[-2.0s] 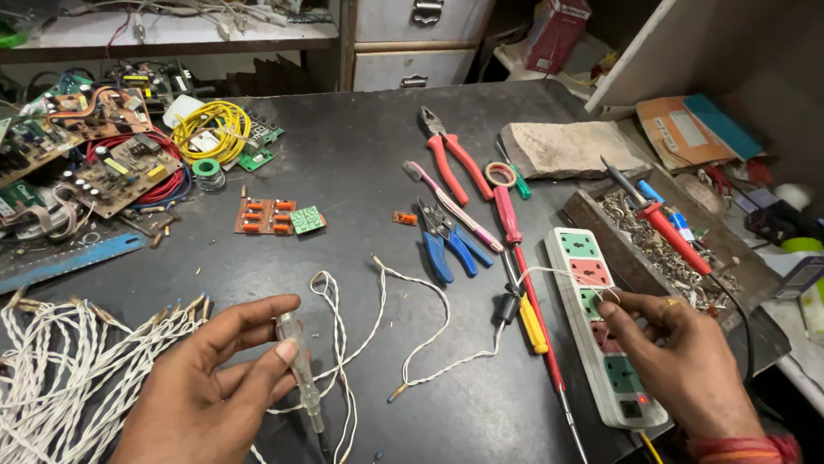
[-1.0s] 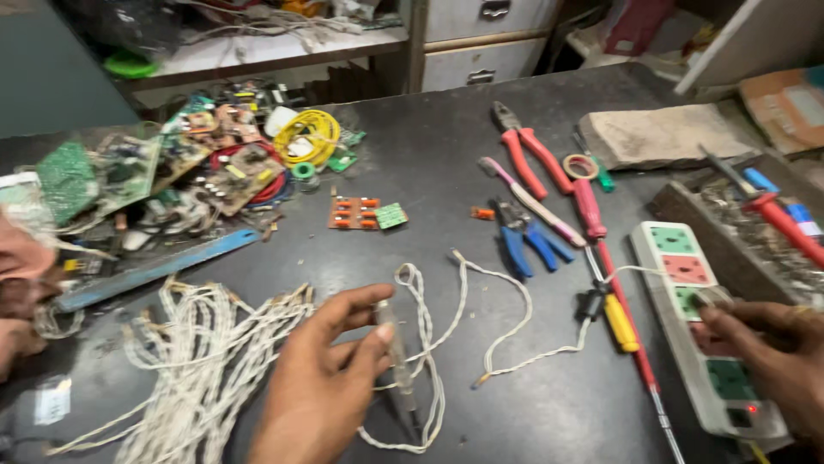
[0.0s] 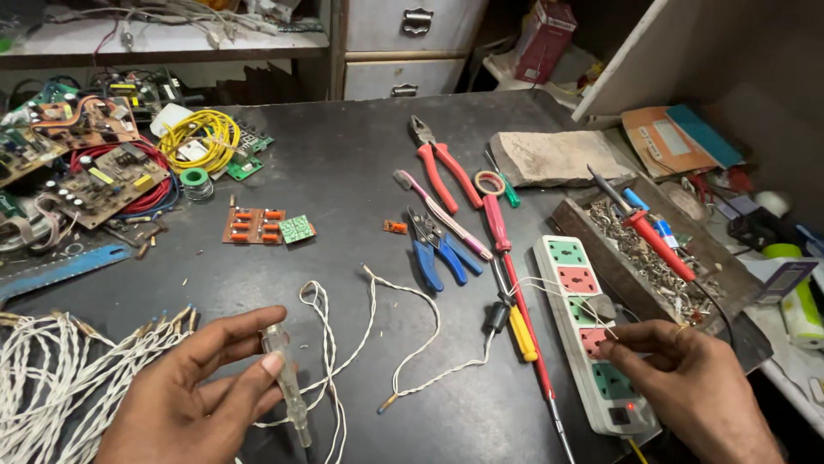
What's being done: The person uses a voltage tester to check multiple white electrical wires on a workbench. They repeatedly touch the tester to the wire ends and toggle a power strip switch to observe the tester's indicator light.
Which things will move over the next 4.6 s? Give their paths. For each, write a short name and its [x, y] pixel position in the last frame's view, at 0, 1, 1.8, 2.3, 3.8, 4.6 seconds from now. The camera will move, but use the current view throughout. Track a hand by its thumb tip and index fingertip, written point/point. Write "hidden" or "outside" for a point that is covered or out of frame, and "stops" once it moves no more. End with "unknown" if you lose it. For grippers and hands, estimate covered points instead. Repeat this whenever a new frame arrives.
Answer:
clear voltage tester screwdriver: [287, 384] [267, 385] [264, 386] [301, 383] [292, 382] [288, 380]
thin white wire lead with black holder: [551, 285] [527, 284] [522, 282] [547, 276] [541, 278] [541, 282]
left hand: [267, 365]/[266, 325] [258, 358]/[257, 314] [252, 362]/[253, 317] [288, 353]/[293, 311] [279, 356]/[286, 313] [270, 354]/[274, 310]
right hand: [611, 349]/[618, 348] [589, 366]/[604, 363] [601, 327]/[599, 318] [592, 306]/[595, 305] [598, 317]/[597, 304] [602, 319]/[600, 302]

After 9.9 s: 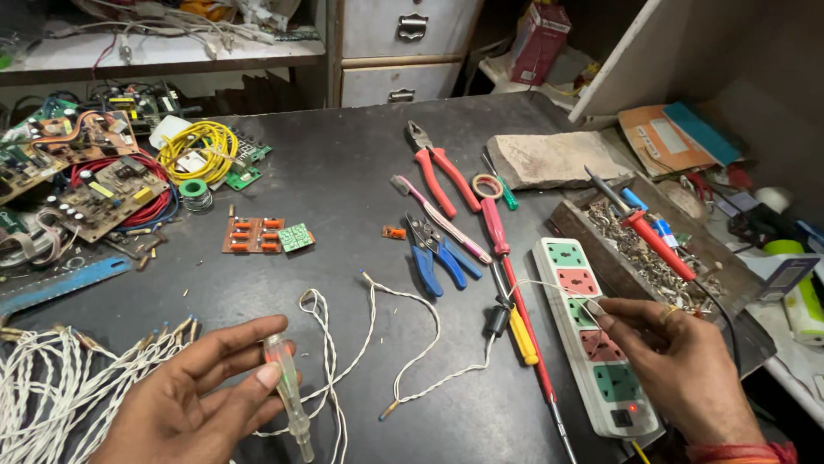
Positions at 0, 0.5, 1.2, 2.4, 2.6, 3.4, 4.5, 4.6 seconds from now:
left hand: [257, 384]/[265, 339] [257, 387]/[264, 340] [274, 370]/[280, 330] [277, 375]/[282, 327] [278, 380]/[284, 335] [270, 384]/[272, 338] [264, 389]/[271, 341] [265, 389]/[271, 341]
right hand: [603, 320]/[605, 310] [605, 317]/[607, 310] [598, 311]/[601, 296] [592, 308]/[590, 298] [606, 301]/[609, 289] [625, 326]/[628, 320] [610, 316]/[620, 307] [611, 318]/[616, 305]

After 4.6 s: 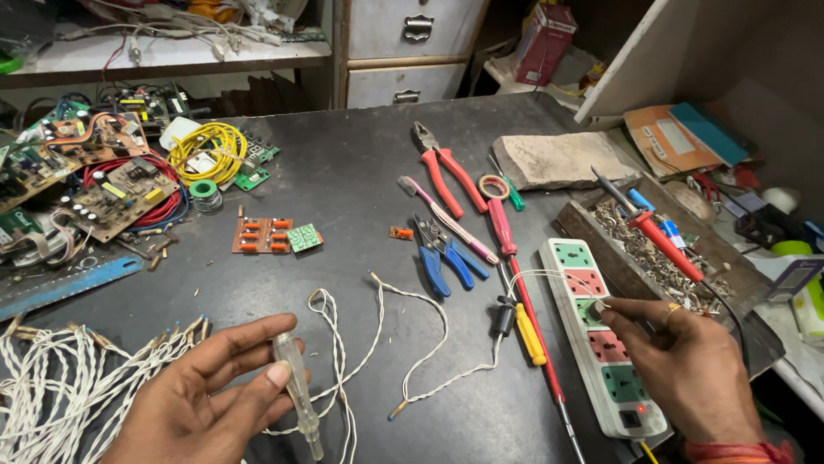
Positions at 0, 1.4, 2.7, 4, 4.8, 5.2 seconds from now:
thin white wire lead with black holder: [551, 273] [548, 273] [534, 274] [541, 281] stops
left hand: [266, 388]/[272, 340] [266, 386]/[272, 340] [278, 375]/[283, 329] [269, 383]/[274, 333] [286, 370]/[291, 326] [282, 370]/[288, 328]
right hand: [613, 320]/[618, 307] [604, 323]/[606, 315] [578, 294]/[574, 284] [591, 305]/[592, 296] [584, 304]/[585, 295] [587, 302]/[591, 292]

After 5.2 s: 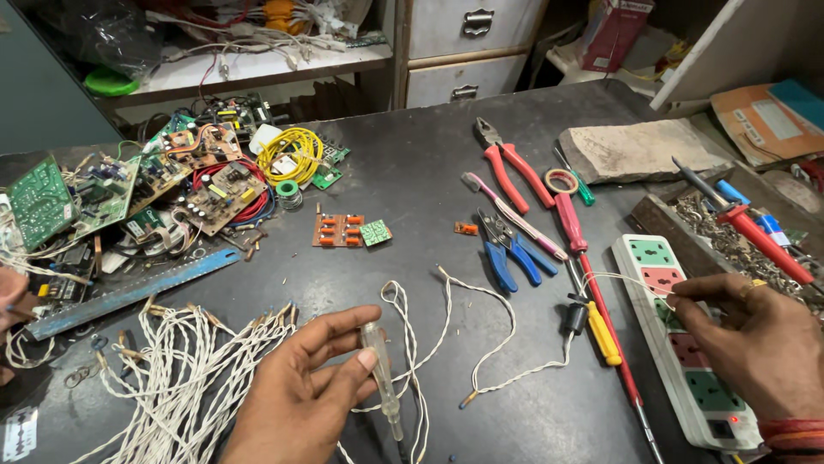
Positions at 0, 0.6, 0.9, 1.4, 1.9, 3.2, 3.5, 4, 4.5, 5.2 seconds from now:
left hand: [371, 354]/[373, 316] [371, 353]/[375, 316] [369, 355]/[373, 317] [366, 352]/[368, 313] [359, 351]/[360, 312] [343, 367]/[346, 323] [344, 367]/[346, 322] [357, 354]/[359, 313] [366, 352]/[367, 310] [356, 339]/[365, 310]
right hand: [680, 303]/[685, 293] [677, 305]/[673, 296] [672, 299]/[671, 281] [675, 303]/[674, 289] [680, 304]/[681, 289] [683, 299]/[685, 277] [685, 300]/[684, 282] [674, 298]/[667, 284] [672, 295]/[672, 278] [676, 292]/[679, 278]

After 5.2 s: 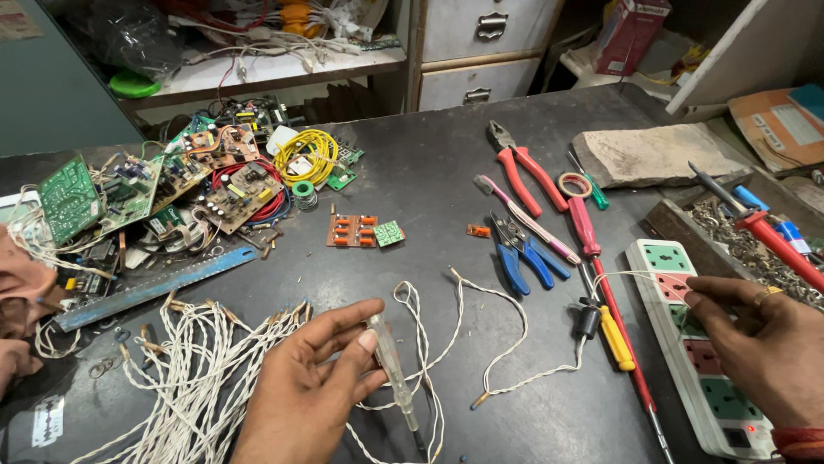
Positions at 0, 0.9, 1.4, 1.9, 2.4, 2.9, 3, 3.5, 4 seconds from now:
right hand: [694, 299]/[697, 285] [691, 305]/[691, 286] [693, 305]/[690, 289] [693, 307]/[692, 291] [697, 307]/[698, 293] [697, 308]/[692, 292] [699, 310]/[694, 294] [689, 313]/[687, 299] [700, 308]/[698, 293]

